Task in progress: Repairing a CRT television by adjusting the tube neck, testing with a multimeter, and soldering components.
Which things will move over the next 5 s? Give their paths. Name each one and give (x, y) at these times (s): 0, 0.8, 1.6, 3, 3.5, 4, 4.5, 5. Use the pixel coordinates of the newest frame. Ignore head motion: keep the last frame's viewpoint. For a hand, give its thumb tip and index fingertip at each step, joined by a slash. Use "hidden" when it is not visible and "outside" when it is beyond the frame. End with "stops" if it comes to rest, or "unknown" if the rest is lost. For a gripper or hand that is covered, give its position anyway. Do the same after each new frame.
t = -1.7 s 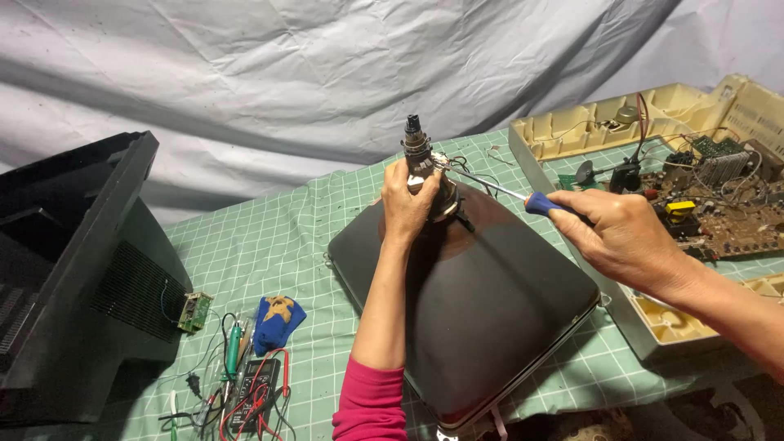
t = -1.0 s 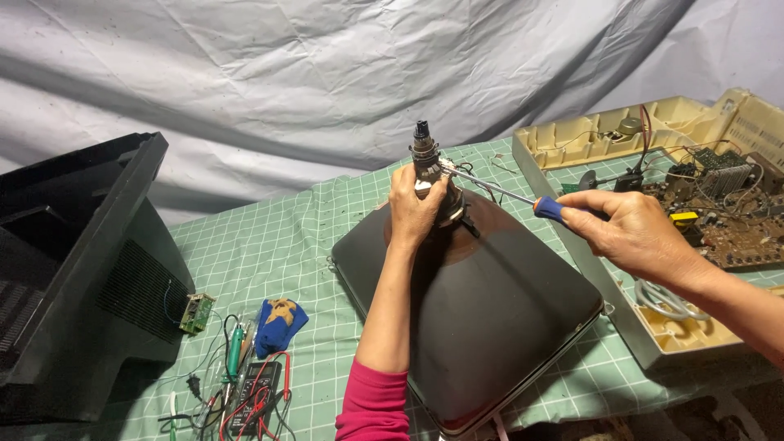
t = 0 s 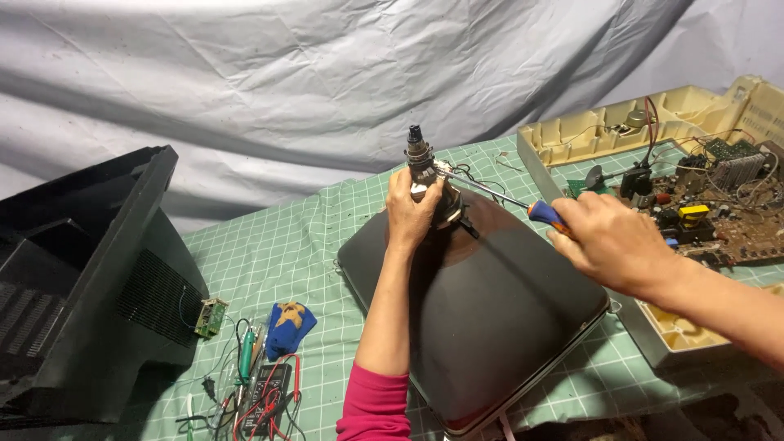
right hand: (554, 240)/(561, 212) (548, 203)/(569, 219) (585, 226)/(536, 192) (551, 242)/(524, 223) (555, 224)/(537, 202) (589, 222)/(528, 191) (561, 222)/(543, 184) (564, 200)/(546, 186)

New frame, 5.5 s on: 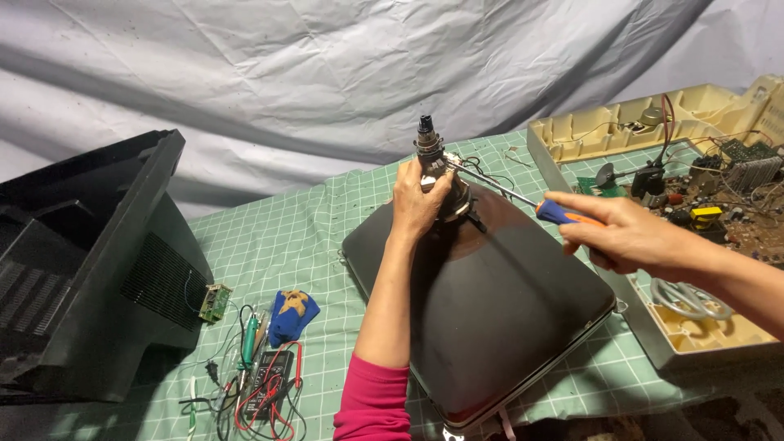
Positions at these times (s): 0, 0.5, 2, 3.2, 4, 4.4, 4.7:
right hand: (563, 228)/(542, 193) (553, 231)/(537, 188) (559, 249)/(545, 193) (548, 236)/(542, 209) (566, 215)/(531, 196) (565, 226)/(540, 188) (565, 219)/(541, 189)

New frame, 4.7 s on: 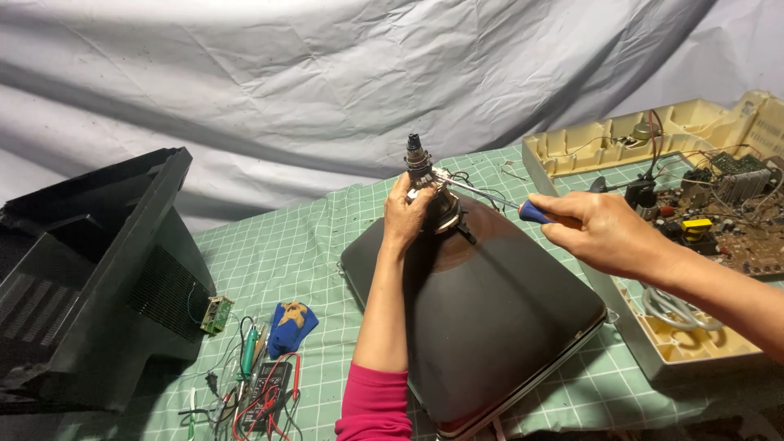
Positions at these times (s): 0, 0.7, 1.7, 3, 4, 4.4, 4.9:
right hand: (549, 228)/(527, 199) (538, 220)/(510, 210) (543, 240)/(524, 218) (544, 238)/(516, 198) (549, 200)/(541, 181) (548, 246)/(528, 207) (552, 227)/(534, 218)

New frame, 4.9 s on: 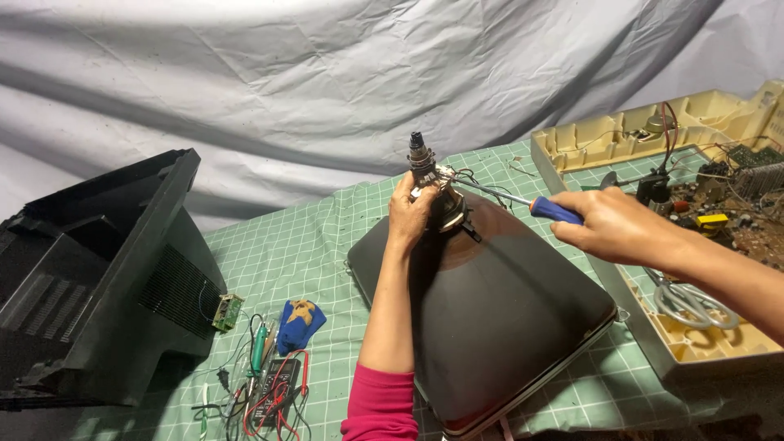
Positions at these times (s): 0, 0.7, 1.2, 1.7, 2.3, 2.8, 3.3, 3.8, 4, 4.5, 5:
blue and orange handled screwdriver: (530, 205) (518, 217) (529, 201) (521, 214) (524, 212) (527, 204) (522, 208) (525, 216) (527, 207) (531, 203) (522, 218)
right hand: (558, 224)/(541, 216) (552, 254)/(531, 214) (549, 206)/(535, 190) (553, 234)/(515, 220) (554, 239)/(547, 226) (561, 236)/(541, 205) (561, 222)/(540, 201) (548, 233)/(536, 207) (551, 229)/(535, 196) (554, 223)/(557, 214) (547, 242)/(544, 217)

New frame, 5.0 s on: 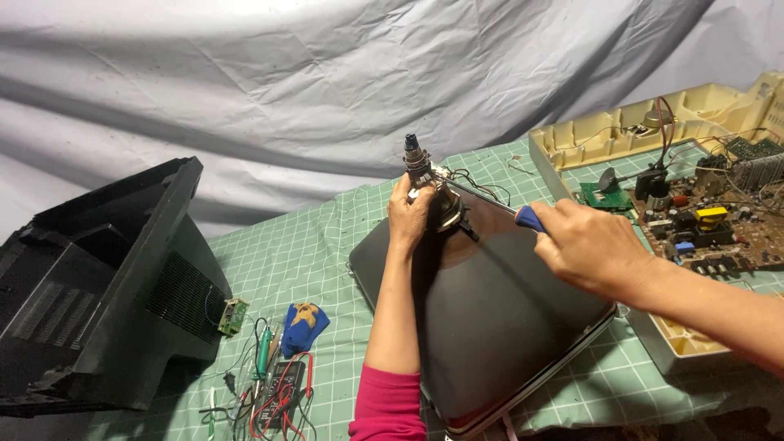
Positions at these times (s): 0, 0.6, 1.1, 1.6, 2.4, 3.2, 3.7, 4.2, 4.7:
right hand: (541, 238)/(538, 213) (545, 226)/(532, 194) (549, 235)/(524, 202) (545, 245)/(529, 211) (570, 208)/(529, 197) (542, 221)/(521, 207) (542, 237)/(521, 215) (551, 226)/(527, 206) (542, 244)/(535, 222)

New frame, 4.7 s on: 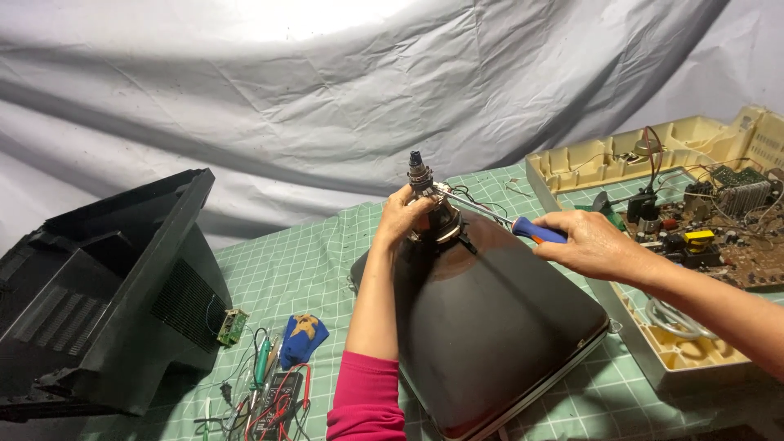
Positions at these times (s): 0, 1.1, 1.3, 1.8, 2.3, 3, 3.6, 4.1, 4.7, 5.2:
blue and orange handled screwdriver: (512, 224) (509, 212) (512, 215) (514, 217) (515, 209) (512, 221) (510, 226) (509, 223) (509, 221) (516, 215)
right hand: (536, 251)/(529, 231) (556, 214)/(527, 206) (542, 233)/(527, 204) (535, 231)/(532, 238) (542, 221)/(538, 203) (540, 250)/(528, 216) (529, 253)/(516, 221) (539, 232)/(504, 221) (537, 249)/(518, 211) (545, 239)/(517, 205)

